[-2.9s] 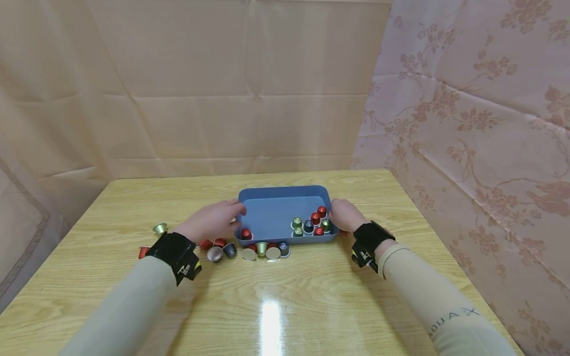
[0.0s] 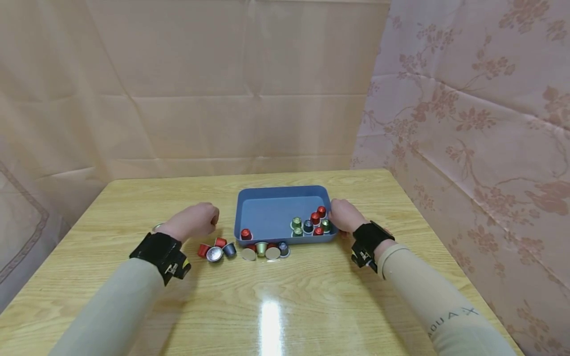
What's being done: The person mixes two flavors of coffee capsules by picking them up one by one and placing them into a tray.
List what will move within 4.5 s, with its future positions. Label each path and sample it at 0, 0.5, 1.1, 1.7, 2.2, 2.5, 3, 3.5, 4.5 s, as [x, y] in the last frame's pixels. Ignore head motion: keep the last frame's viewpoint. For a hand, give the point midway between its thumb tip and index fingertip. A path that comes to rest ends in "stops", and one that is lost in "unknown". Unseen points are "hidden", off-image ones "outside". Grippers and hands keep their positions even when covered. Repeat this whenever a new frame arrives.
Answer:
dark blue coffee capsule: hidden hidden hidden [253, 215] [259, 225] [259, 227] [259, 228] [259, 231] [260, 235]
left hand: [213, 227] [223, 220] [237, 216] [257, 222] [264, 229] [264, 231] [264, 233] [263, 236] unknown

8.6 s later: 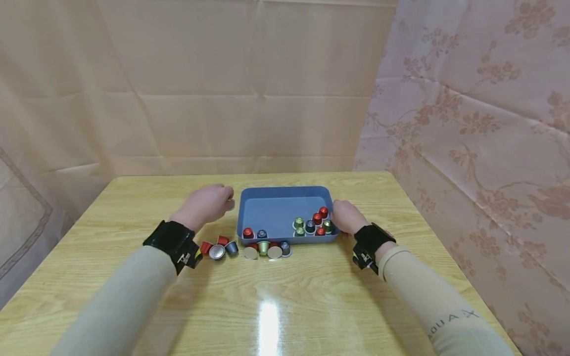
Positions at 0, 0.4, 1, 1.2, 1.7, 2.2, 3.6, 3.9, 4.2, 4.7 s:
green coffee capsule: hidden hidden [252, 211] [253, 212] [250, 222] stops
left hand: [232, 205] [248, 208] [255, 213] [256, 216] [254, 222] [251, 223] [252, 216] [244, 208] [216, 212] [187, 228]

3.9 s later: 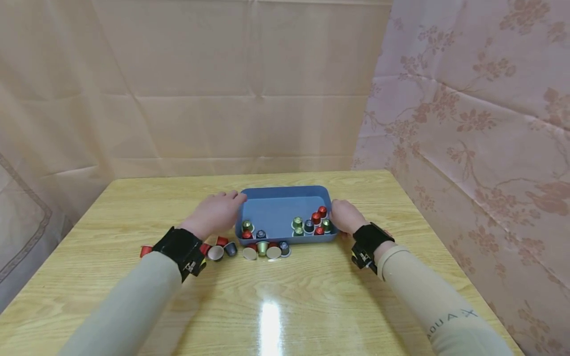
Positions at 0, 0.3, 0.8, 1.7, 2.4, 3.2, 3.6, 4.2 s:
red coffee capsule: hidden hidden hidden hidden [182, 242] [190, 239] [197, 237] [204, 233]
left hand: [242, 208] [214, 213] [185, 229] [174, 244] [185, 240] [187, 232] [189, 223] [198, 218]

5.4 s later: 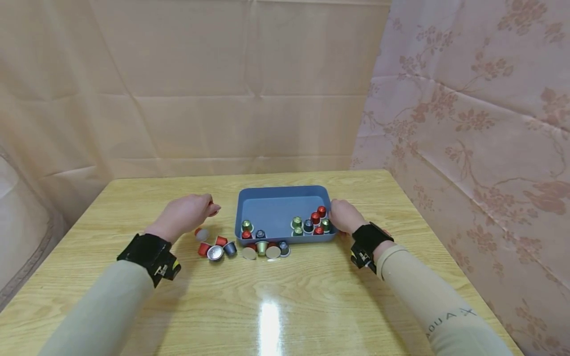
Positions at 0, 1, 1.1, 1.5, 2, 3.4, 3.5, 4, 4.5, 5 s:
red coffee capsule: hidden [213, 207] [214, 207] [217, 208] [217, 208] [248, 213] [251, 215] [258, 220] [259, 224] [260, 225]
left hand: [215, 214] [218, 214] [218, 214] [220, 215] [221, 215] [252, 217] [254, 218] [261, 221] stops

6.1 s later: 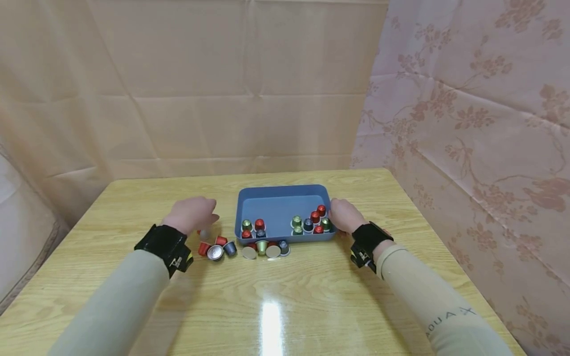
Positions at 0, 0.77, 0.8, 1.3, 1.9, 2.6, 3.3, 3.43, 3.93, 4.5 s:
red coffee capsule: [203, 232] [205, 235] [205, 235] hidden hidden [221, 207] [256, 208] [260, 212] [268, 221] [271, 226]
left hand: [215, 219] [212, 226] [212, 226] [216, 225] [216, 229] [224, 211] [262, 212] [266, 215] [274, 224] [278, 229]

